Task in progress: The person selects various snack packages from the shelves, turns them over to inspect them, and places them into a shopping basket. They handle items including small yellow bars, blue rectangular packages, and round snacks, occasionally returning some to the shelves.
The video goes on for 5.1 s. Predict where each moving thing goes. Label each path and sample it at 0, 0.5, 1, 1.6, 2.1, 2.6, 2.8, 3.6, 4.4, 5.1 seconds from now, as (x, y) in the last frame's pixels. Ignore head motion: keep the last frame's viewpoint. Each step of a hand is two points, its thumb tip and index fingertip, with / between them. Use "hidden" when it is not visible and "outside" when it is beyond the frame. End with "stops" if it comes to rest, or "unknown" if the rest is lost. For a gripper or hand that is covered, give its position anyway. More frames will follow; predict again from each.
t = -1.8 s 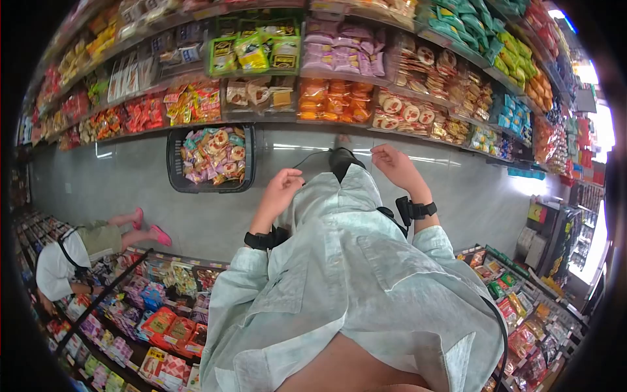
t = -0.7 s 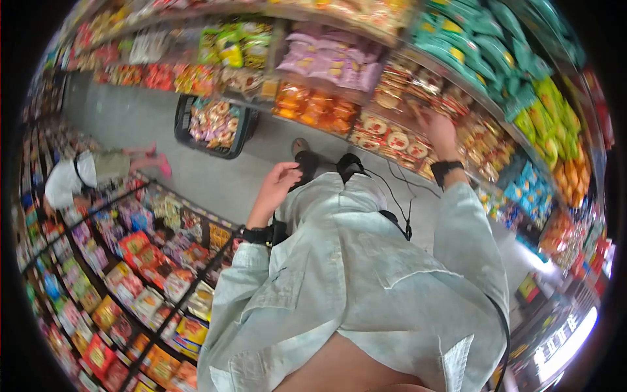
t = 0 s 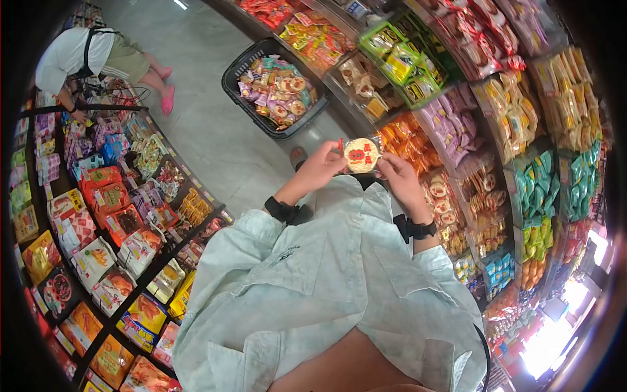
round rice cracker pack with red label: (362, 155) (262, 74) hidden hidden hidden hidden hidden hidden hidden hidden
blue rectangular snack pack: hidden hidden hidden hidden hidden hidden hidden (453, 243) (449, 262) (422, 255)
left hand: (346, 161)/(346, 151) (245, 113)/(236, 100) (315, 148)/(320, 145) (328, 221)/(327, 213) (377, 249)/(372, 245) (423, 248)/(413, 245) (438, 260)/(433, 255) (466, 264)/(463, 262) (488, 289)/(492, 280) (474, 291)/(468, 287)
right hand: (380, 162)/(373, 160) (302, 100)/(303, 84) (386, 188)/(387, 181) (402, 253)/(403, 245) (397, 296)/(397, 291) (402, 305)/(396, 304) (414, 303)/(410, 304) (493, 284)/(494, 284) (489, 296)/(488, 298) (472, 303)/(472, 299)

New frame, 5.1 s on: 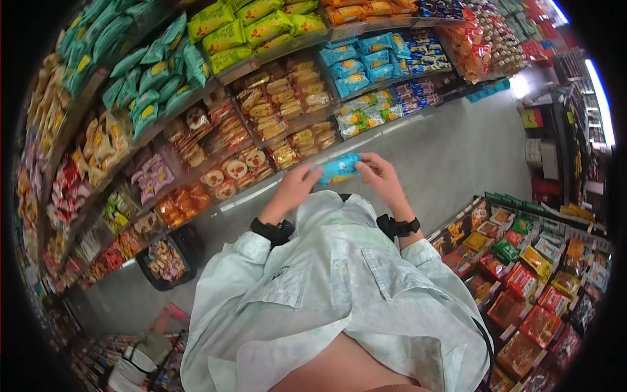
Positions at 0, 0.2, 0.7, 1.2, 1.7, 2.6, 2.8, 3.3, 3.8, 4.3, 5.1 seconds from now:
blue rectangular snack pack: (338, 169) (316, 196) (302, 221) (258, 237) (214, 251) (167, 252) stops
left hand: (321, 169)/(320, 172) (295, 214)/(296, 219) (276, 276)/(270, 269) (218, 315)/(217, 312) (176, 313)/(175, 310) (146, 295)/(147, 290) (161, 297)/(162, 291) (195, 284)/(195, 276) (261, 264)/(262, 255) (271, 202)/(269, 200) (267, 200)/(268, 204)
right hand: (358, 165)/(357, 160) (329, 204)/(326, 198) (283, 262)/(280, 254) (219, 307)/(214, 297) (170, 303)/(167, 296) (148, 273)/(148, 266) (169, 284)/(169, 277) (228, 291)/(229, 281) (308, 279)/(312, 270) (357, 230)/(359, 225) (370, 91)/(375, 87)

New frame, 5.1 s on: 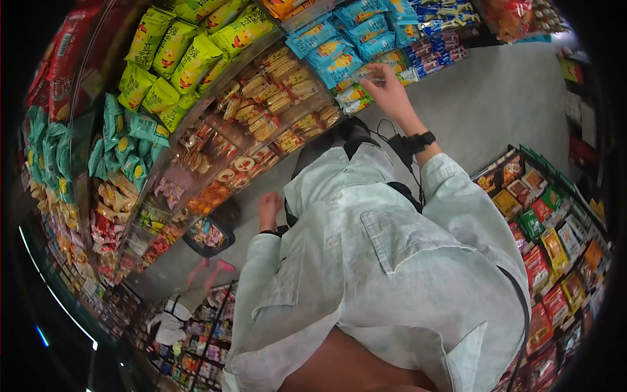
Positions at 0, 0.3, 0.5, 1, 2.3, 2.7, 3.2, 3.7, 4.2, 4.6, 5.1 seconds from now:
blue rectangular snack pack: (340, 69) (338, 68) (339, 68) (339, 69) (339, 69) (339, 68) (353, 67) (298, 159) (255, 220) (238, 234) (217, 236)
left hand: (276, 194)/(278, 196) (305, 228)/(302, 225) (301, 217)/(306, 215) (284, 201)/(286, 207) (275, 193)/(278, 187) (295, 216)/(298, 216) (296, 228)/(299, 226) (278, 248)/(277, 242) (249, 287)/(248, 277) (222, 286)/(223, 282) (195, 288)/(195, 283)
right hand: (361, 82)/(370, 69) (344, 67)/(366, 62) (344, 66)/(364, 64) (355, 67)/(364, 67) (362, 100)/(370, 96) (337, 70)/(360, 64) (351, 71)/(369, 63) (269, 206)/(268, 188) (232, 283)/(221, 272) (204, 286)/(200, 280) (182, 286)/(178, 279)

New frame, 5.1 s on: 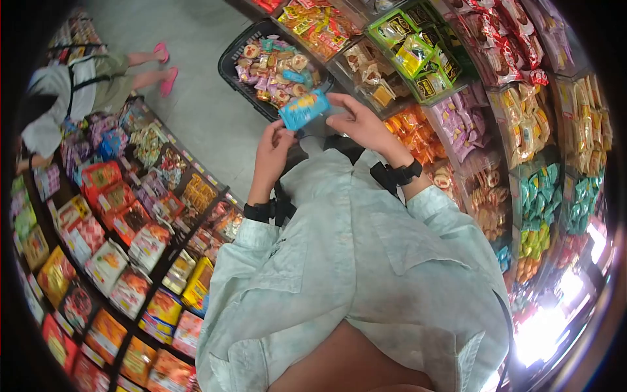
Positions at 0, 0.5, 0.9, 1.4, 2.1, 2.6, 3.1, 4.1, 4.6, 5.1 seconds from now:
blue rectangular snack pack: (304, 110) (308, 74) stops
lime green snack pack: (532, 233) (532, 233) (532, 233) (532, 233) (532, 233) (528, 227) (522, 216) (423, 241) (389, 213) (335, 154)
left hand: (290, 133)/(286, 121) (264, 95)/(268, 94) (310, 112)/(311, 115) (381, 175)/(382, 172) (474, 238)/(476, 232) (529, 247)/(537, 248) (527, 253)/(537, 254) (454, 295)/(456, 286) (395, 285)/(386, 275) (335, 217)/(338, 210)
right hand: (330, 122)/(329, 99) (361, 147)/(365, 139) (370, 219)/(373, 213) (384, 266)/(386, 258) (411, 289)/(413, 283) (442, 298)/(441, 294) (459, 289)/(459, 284) (447, 288)/(451, 275) (413, 274)/(410, 271) (369, 206)/(361, 196)

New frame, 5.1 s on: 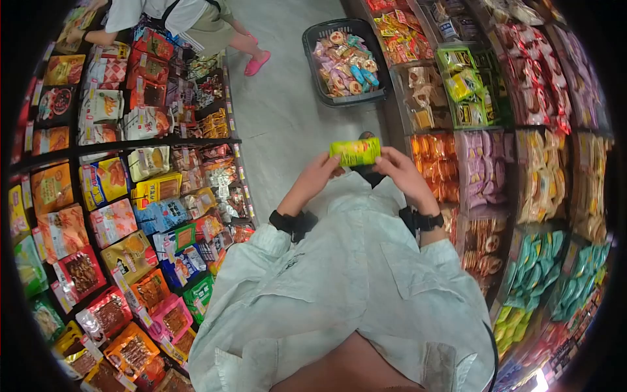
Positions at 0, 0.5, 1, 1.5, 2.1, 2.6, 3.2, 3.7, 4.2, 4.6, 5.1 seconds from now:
lime green snack pack: (355, 152) (353, 78) stops
blue rectangular snack pack: (467, 338) (467, 338) (467, 338) (467, 338) (467, 338) (467, 338) (467, 338) (467, 340) (464, 340) (463, 342) (414, 320)
left hand: (338, 157)/(341, 160) (355, 78)/(353, 73) (356, 64)/(359, 66) (395, 107)/(396, 108) (390, 239)/(391, 233) (430, 285)/(431, 279) (456, 315)/(458, 310) (464, 340)/(468, 327) (465, 337)/(462, 333) (463, 338)/(458, 337) (407, 316)/(404, 314)
right hand: (377, 159)/(372, 151) (397, 78)/(392, 72) (419, 105)/(420, 106) (393, 222)/(397, 220) (363, 308)/(365, 304) (379, 336)/(379, 332) (418, 351)/(418, 347) (429, 356)/(430, 353) (427, 356)/(428, 352) (439, 349)/(442, 344) (433, 343)/(438, 337)

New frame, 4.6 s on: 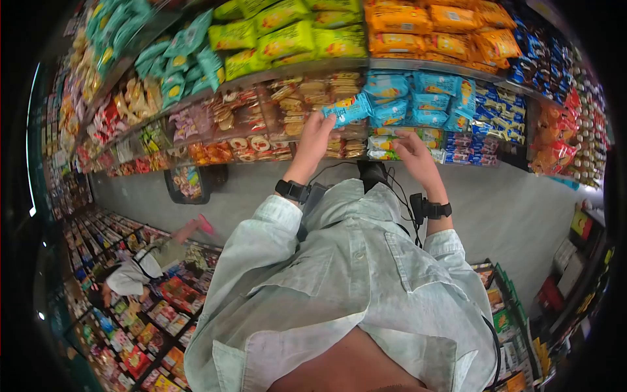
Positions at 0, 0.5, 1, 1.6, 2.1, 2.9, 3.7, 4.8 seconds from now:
blue rectangular snack pack: (347, 110) (260, 217) (230, 258) (175, 223) (153, 209) hidden hidden hidden
left hand: (333, 114)/(335, 122) (256, 221)/(261, 222) (231, 261)/(235, 260) (184, 231)/(185, 231) (160, 216)/(163, 216) (143, 186)/(145, 185) (176, 162)/(178, 159) (226, 205)/(228, 199)
right hand: (396, 146)/(397, 134) (345, 172)/(347, 156) (243, 260)/(243, 246) (179, 220)/(177, 207) (155, 207)/(156, 198) (154, 186)/(159, 179) (187, 181)/(194, 176) (246, 263)/(255, 257)

